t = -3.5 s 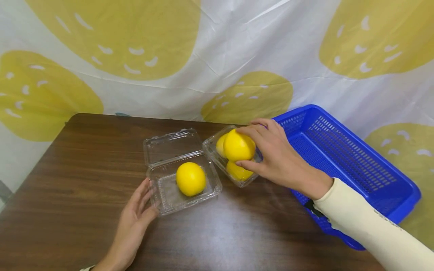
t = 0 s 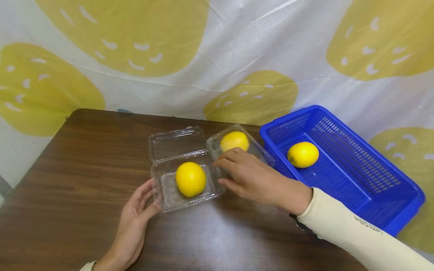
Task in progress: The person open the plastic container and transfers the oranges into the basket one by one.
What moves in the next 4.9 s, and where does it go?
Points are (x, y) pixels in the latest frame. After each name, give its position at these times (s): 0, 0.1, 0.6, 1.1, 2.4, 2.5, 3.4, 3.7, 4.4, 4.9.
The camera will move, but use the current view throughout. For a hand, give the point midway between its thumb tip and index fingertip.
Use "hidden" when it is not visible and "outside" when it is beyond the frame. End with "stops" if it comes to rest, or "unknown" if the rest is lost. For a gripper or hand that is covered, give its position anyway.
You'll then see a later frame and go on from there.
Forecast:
yellow orange: (191, 179) (191, 179) (191, 179) (189, 180) (183, 180) (183, 180) (194, 176) (198, 168) (210, 160) (223, 155)
right hand: (219, 171) (214, 173) (201, 179) (198, 177) (185, 180) (185, 179) (195, 173) (199, 167) (211, 160) (222, 154)

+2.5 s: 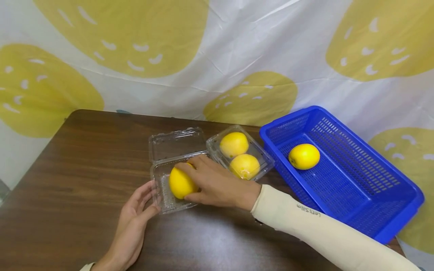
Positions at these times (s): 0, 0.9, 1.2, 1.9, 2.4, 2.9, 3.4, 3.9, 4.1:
yellow orange: (183, 181) (194, 177) (198, 169) (210, 161) (223, 156) (241, 153) (256, 148) (271, 146) (276, 147)
right hand: (185, 180) (195, 174) (199, 168) (211, 161) (222, 155) (240, 153) (254, 147) (267, 145) (271, 145)

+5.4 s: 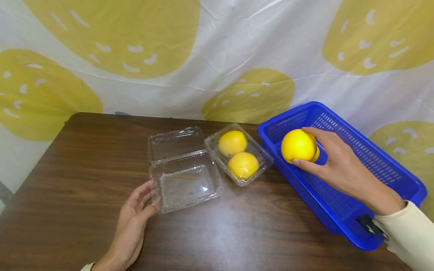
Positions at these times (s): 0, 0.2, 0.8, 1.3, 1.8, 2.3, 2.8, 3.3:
yellow orange: (299, 147) (302, 148) (303, 150) (308, 153) (316, 159) (316, 175) stops
right hand: (296, 146) (298, 147) (300, 149) (304, 152) (310, 157) (313, 152) (306, 151) (287, 156)

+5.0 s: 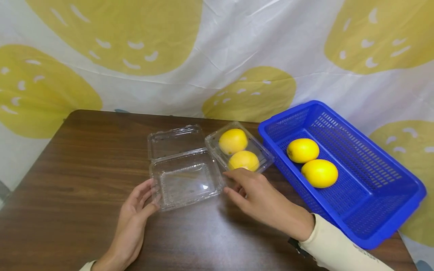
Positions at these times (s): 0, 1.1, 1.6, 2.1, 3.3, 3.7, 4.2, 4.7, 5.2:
open clear plastic container: (183, 169) (157, 161) (142, 156) (135, 154) stops
left hand: (163, 189) (139, 181) (122, 177) (110, 175) (126, 185) (144, 186) (159, 180) (170, 179) (180, 179)
right hand: (226, 179) (196, 176) (181, 174) (174, 176) (202, 180) (210, 183) (222, 184) (233, 184) (248, 182)

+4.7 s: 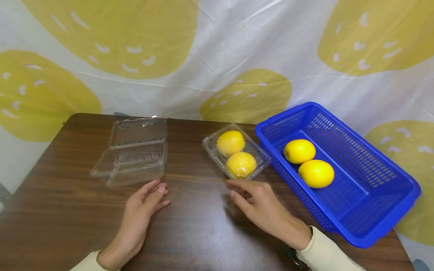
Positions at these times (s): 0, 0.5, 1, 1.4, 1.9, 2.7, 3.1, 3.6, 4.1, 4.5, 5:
closed clear plastic container with two oranges: (236, 154) (236, 154) (236, 154) (236, 154) (236, 154) (236, 154) (236, 153) (237, 153) (233, 155) (228, 158) (224, 163)
left hand: (169, 180) (178, 181) (190, 177) (197, 172) (202, 161) (209, 143) (212, 139) (217, 136) (212, 142) (206, 152) (201, 163)
right hand: (230, 185) (245, 182) (261, 179) (265, 178) (265, 174) (259, 168) (258, 166) (257, 166) (259, 163) (254, 164) (252, 166)

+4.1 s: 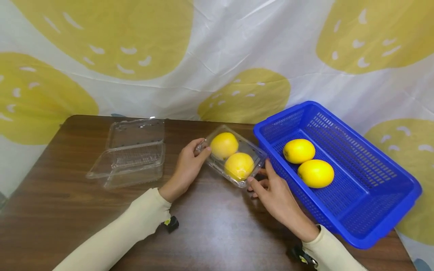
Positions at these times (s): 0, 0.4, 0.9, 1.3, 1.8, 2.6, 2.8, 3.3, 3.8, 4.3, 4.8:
closed clear plastic container with two oranges: (232, 156) (227, 159) (223, 163) (221, 167) (219, 173) (218, 176) stops
left hand: (211, 143) (204, 153) (200, 165) (198, 171) (195, 179) (193, 183) (193, 179) (206, 180) (216, 180) (223, 180) (230, 181)
right hand: (258, 163) (253, 165) (251, 166) (249, 169) (247, 174) (247, 179) stops

